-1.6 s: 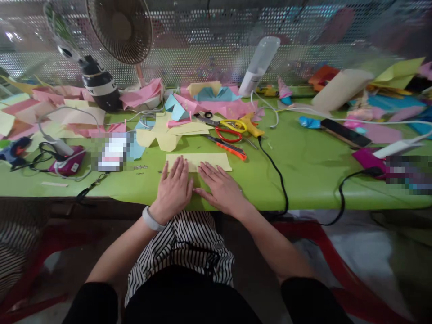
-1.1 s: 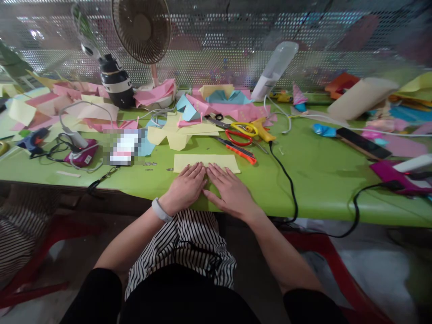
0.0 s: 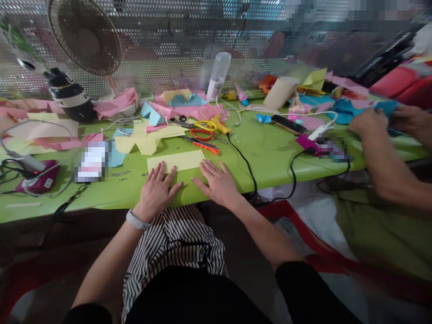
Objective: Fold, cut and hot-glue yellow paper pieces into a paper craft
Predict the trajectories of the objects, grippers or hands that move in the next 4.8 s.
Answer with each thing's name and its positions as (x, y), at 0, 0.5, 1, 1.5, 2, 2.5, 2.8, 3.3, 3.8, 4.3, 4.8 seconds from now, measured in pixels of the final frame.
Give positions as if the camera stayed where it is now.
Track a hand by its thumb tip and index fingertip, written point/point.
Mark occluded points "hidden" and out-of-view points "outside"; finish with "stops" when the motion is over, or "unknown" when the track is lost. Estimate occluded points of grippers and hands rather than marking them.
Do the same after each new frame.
folded yellow paper sheet: (176, 162) (176, 162) (176, 162) (176, 162) (176, 162) (176, 162) (176, 162) (176, 162) (168, 170) (164, 168) (168, 166)
left hand: (182, 185)/(175, 167) (180, 183)/(174, 166) (180, 183)/(174, 165) (181, 184)/(174, 166) (157, 191)/(150, 173) (179, 169)/(167, 174) (181, 176)/(171, 178) (163, 182)/(149, 184) (147, 188)/(130, 189) (138, 164)/(131, 170) (157, 171)/(160, 168)
right hand: (194, 177)/(199, 163) (176, 164)/(176, 149) (206, 159)/(203, 144) (182, 163)/(185, 155) (181, 166)/(181, 150) (180, 167)/(182, 151) (180, 167)/(182, 152) (181, 167)/(182, 152) (187, 164)/(185, 161) (187, 168)/(191, 167) (176, 172)/(182, 167)

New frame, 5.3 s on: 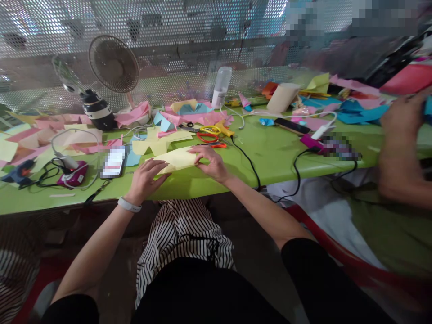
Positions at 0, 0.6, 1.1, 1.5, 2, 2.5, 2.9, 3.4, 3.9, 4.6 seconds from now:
folded yellow paper sheet: (177, 160) (166, 162) stops
orange utility knife: (211, 146) (211, 146) (211, 146) (211, 146) (211, 146) (211, 146) (209, 146) (218, 153) (212, 160) (209, 162)
left hand: (169, 174)/(169, 165) (178, 182)/(176, 164) (175, 185)/(174, 166) (176, 186)/(176, 167) (177, 190)/(176, 170) (177, 189)/(176, 165) (178, 189)/(177, 165) (180, 187)/(178, 167) (188, 185)/(184, 164) (188, 186)/(185, 165)
right hand: (191, 162)/(194, 165) (221, 129)/(216, 127) (224, 132)/(224, 132) (216, 125)/(215, 127) (188, 126)/(189, 126) unknown

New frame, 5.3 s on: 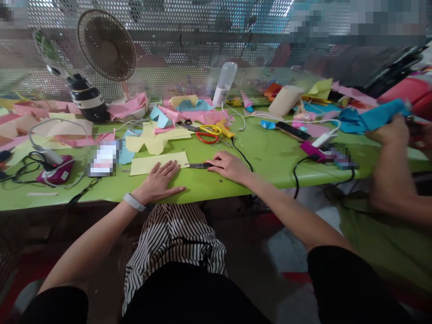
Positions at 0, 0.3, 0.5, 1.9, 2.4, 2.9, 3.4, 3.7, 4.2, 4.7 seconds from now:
orange utility knife: (208, 166) (207, 166) (206, 166) (206, 166) (204, 167) (200, 169) (197, 169) (196, 169) (194, 171) (198, 168)
right hand: (207, 168)/(204, 163) (204, 169)/(202, 163) (203, 170)/(201, 163) (204, 169)/(202, 163) (202, 170)/(200, 164) (199, 172)/(197, 166) (194, 172)/(192, 166) (193, 173)/(191, 167) (190, 174)/(188, 168) (196, 171)/(194, 165)

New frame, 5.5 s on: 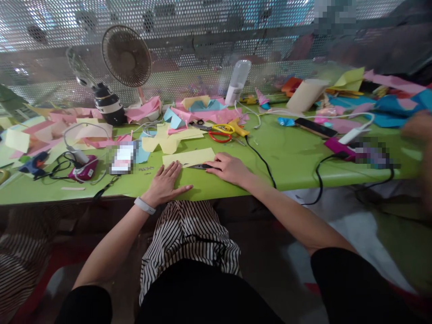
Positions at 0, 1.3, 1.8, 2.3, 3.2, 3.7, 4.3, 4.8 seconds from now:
orange utility knife: (209, 167) (211, 165) (206, 165) (204, 169) (196, 171) (192, 172) (187, 174) (184, 174)
left hand: (191, 187)/(183, 164) (191, 187)/(182, 164) (191, 188)/(182, 164) (180, 181)/(174, 163) (180, 189)/(174, 168) stops
right hand: (206, 170)/(204, 164) (207, 167)/(202, 162) (205, 169)/(201, 164) (206, 170)/(203, 164) (200, 172)/(198, 165) (199, 172)/(196, 166) (196, 173)/(193, 168) (193, 173)/(191, 168)

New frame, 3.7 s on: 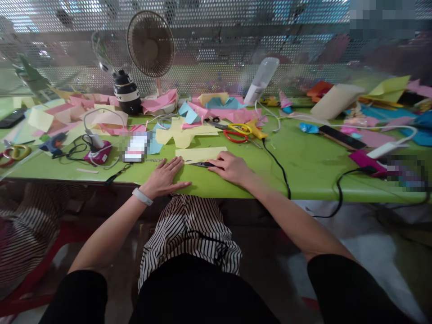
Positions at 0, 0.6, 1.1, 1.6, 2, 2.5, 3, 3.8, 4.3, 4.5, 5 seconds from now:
orange utility knife: (213, 165) (207, 166) (205, 165) (203, 168) (201, 167) (201, 171) (255, 150) (250, 137) stops
thin yellow paper strip: hidden hidden hidden hidden hidden hidden hidden (206, 150) (198, 148) (198, 139) (196, 138)
right hand: (210, 168)/(207, 162) (207, 169)/(205, 164) (204, 168)/(202, 163) (202, 170)/(200, 165) (201, 169)/(198, 164) (202, 172)/(198, 167) (242, 154)/(243, 149) (223, 157)/(225, 157) (217, 136)/(216, 137) (236, 134)/(235, 129) (236, 134)/(235, 129)

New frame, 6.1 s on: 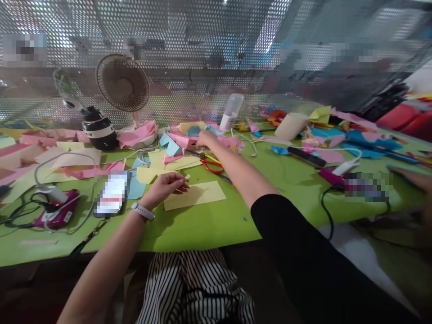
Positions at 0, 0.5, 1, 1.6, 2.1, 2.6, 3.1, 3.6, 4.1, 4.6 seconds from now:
black-handled scissors: (198, 155) (198, 155) (206, 146) (187, 177) (181, 175) (182, 175) (191, 170) (201, 181) (203, 187) (207, 190)
thin yellow paper strip: (184, 179) (182, 178) (182, 176) (181, 175) (181, 175) (181, 176) (182, 176) (176, 186) (180, 177) (184, 179)
left hand: (188, 180)/(186, 183) (187, 179)/(184, 182) (186, 178)/(183, 180) (185, 177)/(182, 178) (183, 174)/(181, 175) (185, 175)/(182, 175) (186, 178)/(185, 179) (183, 172)/(179, 175) (184, 173)/(183, 174) (188, 179)/(188, 180)
right hand: (197, 148)/(200, 144) (210, 144)/(212, 143) (202, 142)/(205, 140) (198, 174)/(196, 169) (189, 186)/(191, 176) (188, 187)/(190, 172) (193, 182)/(197, 172) (199, 186)/(204, 190) (200, 195)/(204, 194) (206, 198)/(210, 196)

